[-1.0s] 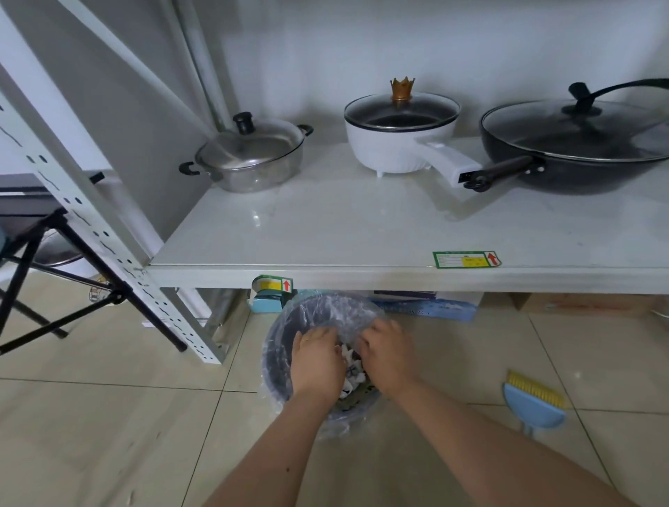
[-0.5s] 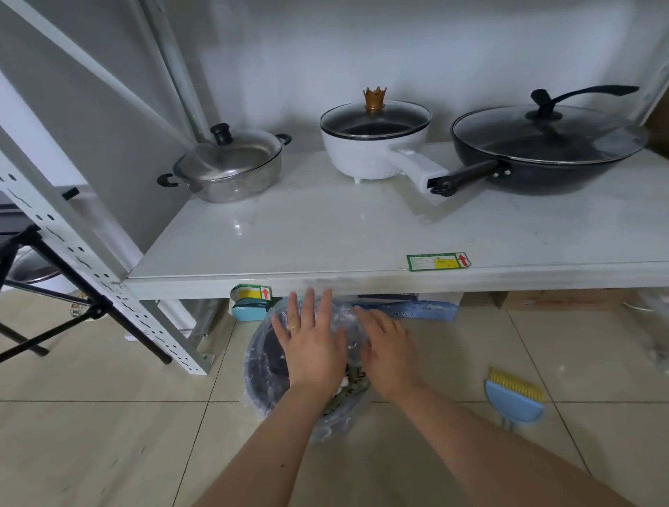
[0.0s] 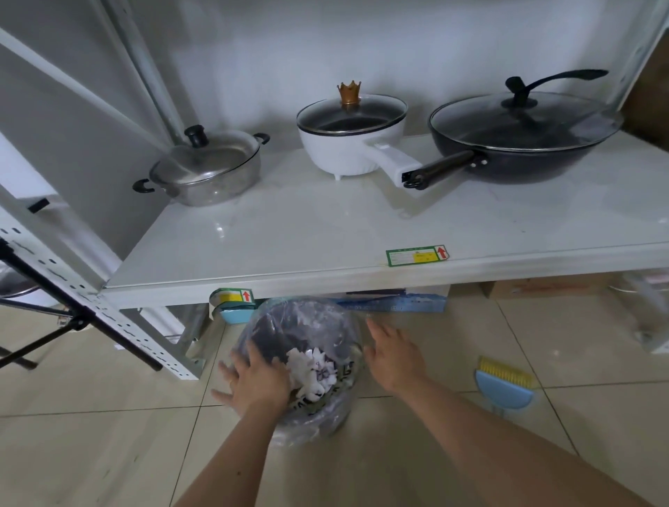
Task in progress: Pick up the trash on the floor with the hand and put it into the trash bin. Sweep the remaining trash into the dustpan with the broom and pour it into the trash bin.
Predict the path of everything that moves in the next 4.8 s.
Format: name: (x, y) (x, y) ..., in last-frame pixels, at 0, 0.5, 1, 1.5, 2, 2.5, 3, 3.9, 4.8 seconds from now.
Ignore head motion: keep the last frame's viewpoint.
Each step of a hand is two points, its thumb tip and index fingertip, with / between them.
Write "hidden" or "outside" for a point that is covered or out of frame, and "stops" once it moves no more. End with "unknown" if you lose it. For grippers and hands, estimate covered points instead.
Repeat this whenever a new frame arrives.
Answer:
trash bin with clear plastic liner: (298, 366) (280, 375) (153, 442) outside outside stops
blue hand broom with yellow bristles: (504, 386) (504, 386) (504, 386) (504, 386) (504, 386) (504, 386) (504, 386) (481, 393) (278, 338)
left hand: (273, 356)/(248, 337) (229, 404)/(219, 394) (103, 486)/(92, 477) outside (178, 397)/(159, 368) (363, 345)/(346, 311) (418, 371)/(403, 339) (421, 389)/(408, 359) (245, 363)/(226, 337)
right hand: (366, 341)/(367, 311) (334, 372)/(333, 342) (228, 415)/(227, 385) (149, 458)/(151, 415) (235, 392)/(235, 353) (401, 355)/(398, 321) (462, 393)/(457, 366) (471, 414)/(499, 408) (248, 370)/(273, 359)

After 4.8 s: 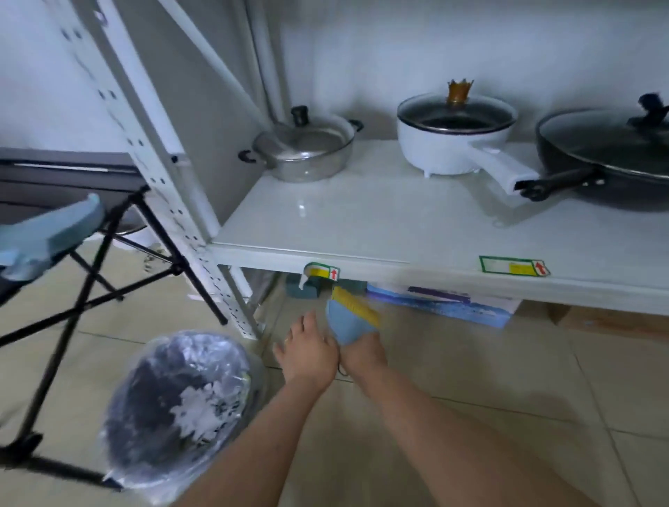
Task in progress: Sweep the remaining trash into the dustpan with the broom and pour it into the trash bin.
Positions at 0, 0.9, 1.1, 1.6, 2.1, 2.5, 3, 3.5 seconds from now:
blue hand broom with yellow bristles: (351, 318) (56, 210) (6, 186) (2, 231) (9, 223) (5, 226) (11, 228) outside
light blue dustpan: (47, 236) (47, 236) (28, 238) (50, 241) (61, 234) (65, 233) (67, 232) (51, 230)
left hand: (327, 333)/(309, 307) outside outside (10, 271)/(29, 244) (28, 267)/(27, 249) (24, 253)/(37, 245) (14, 264)/(29, 250) outside
right hand: (326, 341)/(345, 336) (36, 275)/(59, 258) (3, 251)/(14, 243) (23, 236)/(31, 236) (25, 244)/(45, 240) (28, 242)/(28, 244) (40, 251)/(23, 233) (42, 238)/(13, 205)

